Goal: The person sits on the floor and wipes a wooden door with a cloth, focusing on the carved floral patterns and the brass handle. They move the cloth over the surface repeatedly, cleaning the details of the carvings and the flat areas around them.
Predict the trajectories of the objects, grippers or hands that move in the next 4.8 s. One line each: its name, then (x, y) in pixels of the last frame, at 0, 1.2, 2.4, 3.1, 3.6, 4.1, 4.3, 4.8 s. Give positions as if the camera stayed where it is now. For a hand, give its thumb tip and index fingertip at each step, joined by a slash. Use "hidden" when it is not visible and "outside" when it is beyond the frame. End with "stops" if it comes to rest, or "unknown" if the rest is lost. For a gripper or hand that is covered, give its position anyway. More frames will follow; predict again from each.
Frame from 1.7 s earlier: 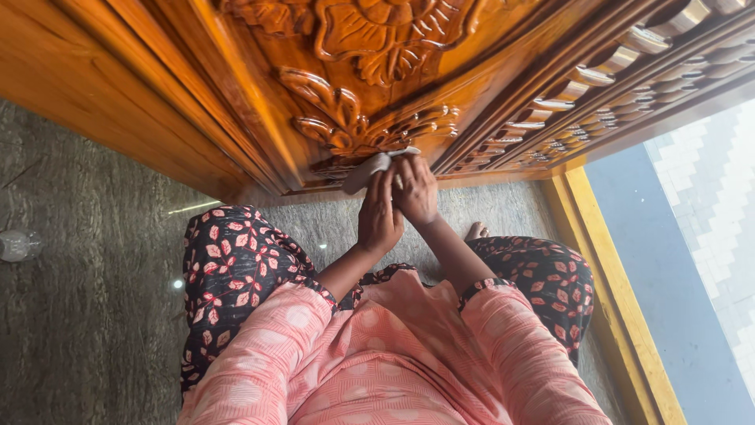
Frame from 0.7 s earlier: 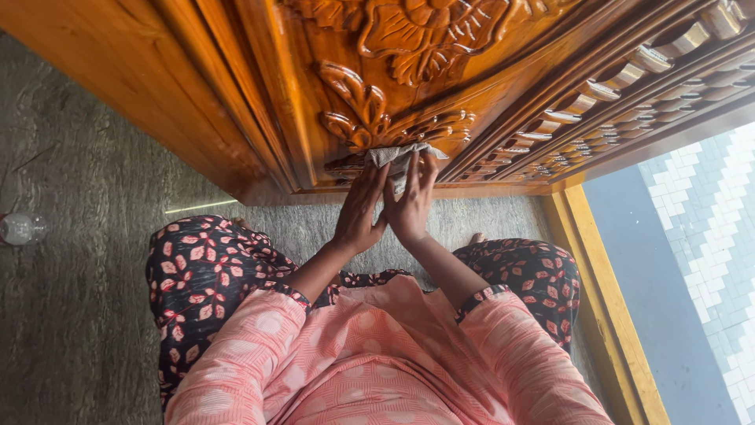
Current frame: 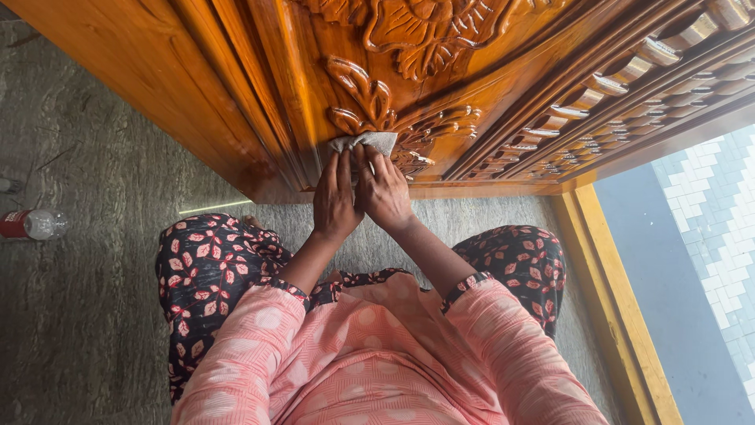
light grey cloth: (365, 145) (368, 119) (383, 118) (420, 145) (426, 132) (433, 141) (416, 145) (421, 161)
left hand: (362, 184)/(343, 150) (385, 149)/(363, 108) (394, 143)/(402, 103) (417, 188)/(414, 148) (412, 176)/(407, 134) (420, 176)/(420, 130) (411, 174)/(415, 133) (413, 191)/(415, 165)
right hand: (360, 179)/(358, 144) (386, 167)/(388, 132) (394, 163)/(406, 129) (438, 147)/(444, 135) (432, 132)/(445, 111) (445, 161)/(463, 134) (416, 171)/(420, 149) (410, 184)/(418, 154)

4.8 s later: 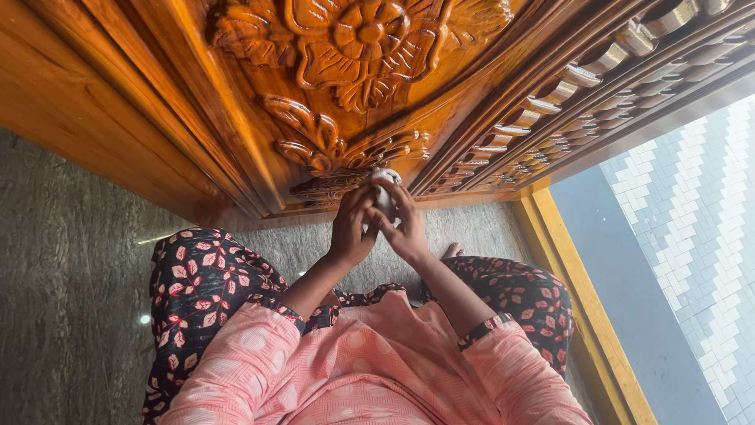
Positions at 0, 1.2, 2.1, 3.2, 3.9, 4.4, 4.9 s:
light grey cloth: (385, 185) (366, 182) (376, 184) (372, 178) (357, 173) (496, 127) (437, 149)
left hand: (379, 216)/(379, 190) (355, 199)/(356, 166) (359, 195)/(357, 166) (371, 214)/(357, 181) (341, 168)/(355, 164) (352, 164)/(355, 139) (353, 172)/(359, 152)
right hand: (375, 210)/(381, 179) (367, 198)/(368, 179) (380, 195)/(378, 177) (366, 212)/(359, 187) (366, 197)/(365, 170) (493, 149)/(501, 123) (416, 168)/(424, 145)

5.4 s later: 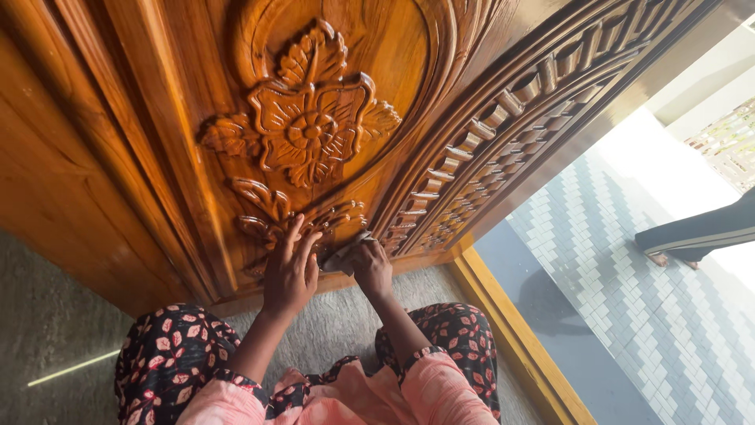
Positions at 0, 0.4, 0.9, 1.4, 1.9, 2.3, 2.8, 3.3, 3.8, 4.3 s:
light grey cloth: (348, 253) (408, 199) (380, 226) (365, 248) (406, 175) outside (345, 181) (355, 201) (471, 67) (275, 140)
left hand: (312, 256)/(315, 233) (317, 249)/(321, 226) (329, 248)/(324, 225) (325, 256)/(322, 230) (299, 253)/(301, 227) (289, 247)/(268, 218) (298, 260)/(281, 232) (311, 263)/(288, 236) (297, 253)/(283, 230) (277, 258)/(258, 232)
right hand: (355, 257)/(353, 248) (412, 219)/(427, 196) (341, 248)/(362, 221) (355, 254)/(357, 247) (418, 175)/(434, 154) outside (314, 208)/(316, 179) (325, 231)/(334, 203) (405, 119)/(439, 77) (243, 197)/(244, 172)

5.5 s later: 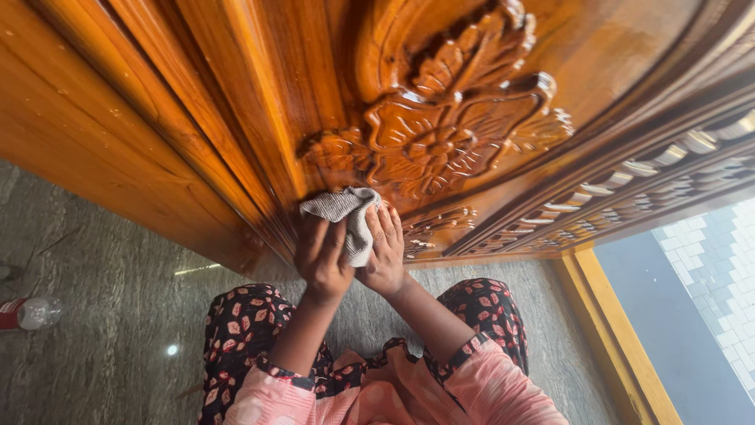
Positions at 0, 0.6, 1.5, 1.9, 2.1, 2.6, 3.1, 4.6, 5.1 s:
light grey cloth: (348, 213) (343, 244) (368, 222) (367, 235) (368, 243) (393, 220) (392, 225) (324, 215) (332, 273)
left hand: (350, 233)/(342, 209) (354, 273)/(337, 248) (380, 246)/(367, 212) (367, 263)/(362, 242) (373, 271)/(361, 246) (377, 230)/(366, 217) (380, 251)/(379, 222) (315, 232)/(312, 220) (328, 283)/(329, 272)
right hand: (352, 243)/(358, 215) (353, 276)/(348, 246) (369, 250)/(374, 224) (369, 265)/(372, 240) (370, 276)/(370, 249) (378, 243)/(427, 215) (384, 247)/(385, 227) (326, 240)/(323, 213) (346, 283)/(337, 276)

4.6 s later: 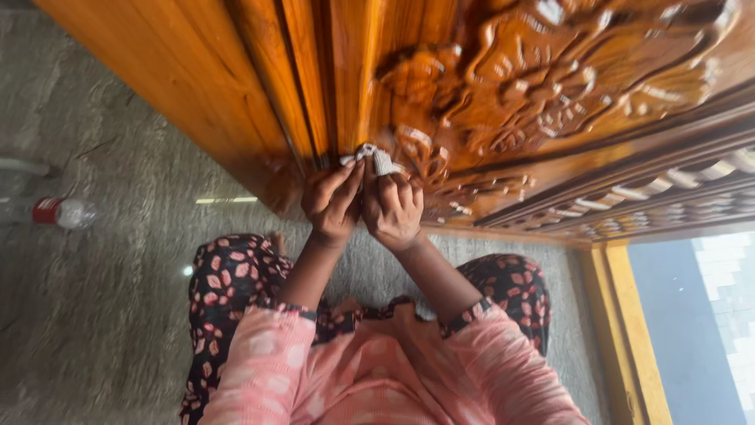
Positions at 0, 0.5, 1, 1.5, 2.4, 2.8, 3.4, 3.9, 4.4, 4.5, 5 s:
light grey cloth: (372, 161) (362, 226) (400, 160) (385, 187) (512, 176) (465, 182) (432, 189) outside (512, 130) (489, 153) (486, 181)
left hand: (360, 176)/(361, 163) (357, 235)/(360, 224) (381, 186)/(387, 175) (387, 190)/(387, 178) (446, 217)/(459, 193) (445, 225)/(438, 187) (430, 234)/(426, 204) (623, 87)/(718, 6) (469, 178)/(499, 142) (456, 192)/(478, 160) (446, 224)/(458, 193)
right hand: (369, 187)/(371, 158) (374, 237)/(365, 230) (418, 200)/(412, 177) (386, 217)/(387, 195) (507, 207)/(517, 182) (443, 199)/(462, 181) (425, 225)/(427, 204) (638, 70)/outside (475, 165)/(506, 131) (453, 176)/(476, 151) (456, 220)/(463, 198)

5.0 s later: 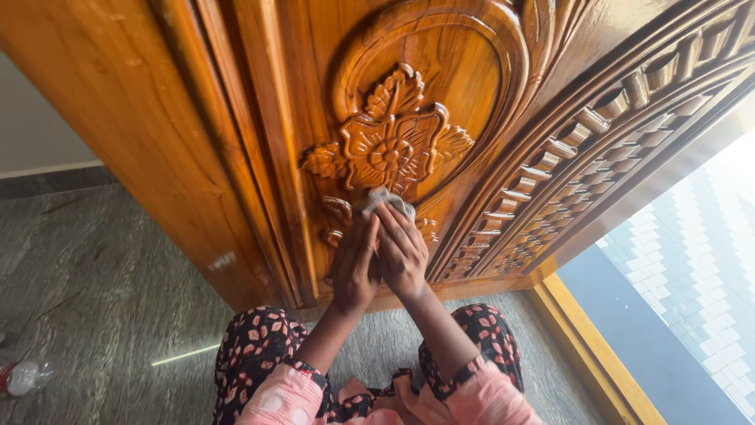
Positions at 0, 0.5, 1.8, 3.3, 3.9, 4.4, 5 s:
light grey cloth: (387, 205) (339, 155) outside (559, 94) outside (307, 173) (237, 137)
left hand: (373, 245)/(371, 218) (368, 201)/(324, 172) (400, 6)/outside (508, 155)/(527, 110) (352, 90)/outside (321, 249)/(283, 205) (281, 230)/(207, 194)
right hand: (376, 237)/(374, 220) (353, 199)/(332, 169) (439, 3)/outside (524, 128)/(542, 100) (355, 31)/outside (308, 215)/(288, 184) (290, 207)/(238, 174)

